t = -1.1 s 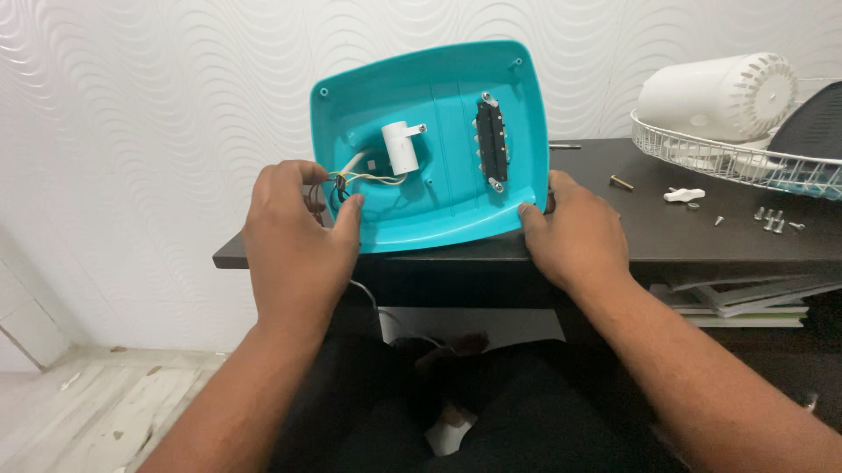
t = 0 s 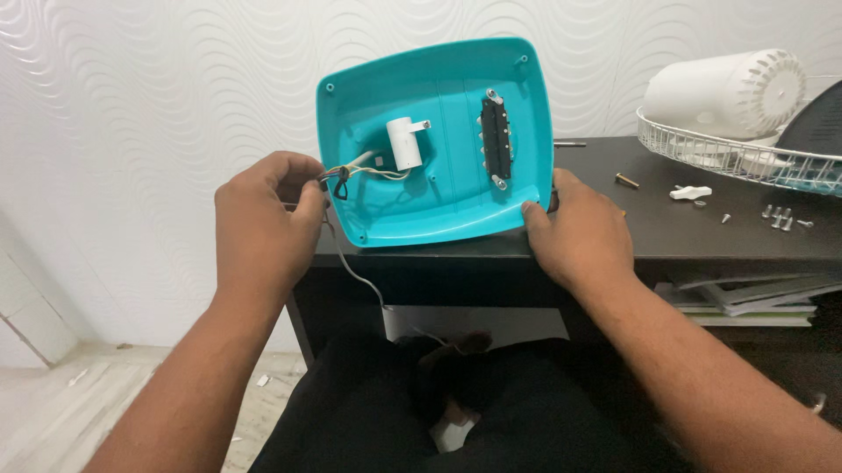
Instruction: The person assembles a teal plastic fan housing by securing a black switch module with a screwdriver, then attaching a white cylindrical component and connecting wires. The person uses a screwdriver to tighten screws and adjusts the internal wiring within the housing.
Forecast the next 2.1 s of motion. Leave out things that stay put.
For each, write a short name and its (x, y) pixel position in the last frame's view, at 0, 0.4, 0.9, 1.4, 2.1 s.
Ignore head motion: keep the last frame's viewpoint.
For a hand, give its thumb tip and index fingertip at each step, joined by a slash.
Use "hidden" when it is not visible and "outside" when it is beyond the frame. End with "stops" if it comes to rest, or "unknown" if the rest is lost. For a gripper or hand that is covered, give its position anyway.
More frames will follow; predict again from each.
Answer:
teal plastic fan base housing: (435, 143) (434, 142) (436, 138) (419, 139) (411, 139)
bundle of wires with grey power cord: (334, 176) (333, 174) (334, 165) (317, 166) (307, 162)
left hand: (311, 183)/(323, 176) (317, 173)/(324, 168) (313, 157)/(331, 145) (304, 155)/(304, 146) (284, 148)/(307, 142)
right hand: (529, 208)/(546, 194) (528, 208)/(544, 192) (526, 207)/(547, 200) (523, 202)/(530, 178) (527, 208)/(516, 175)

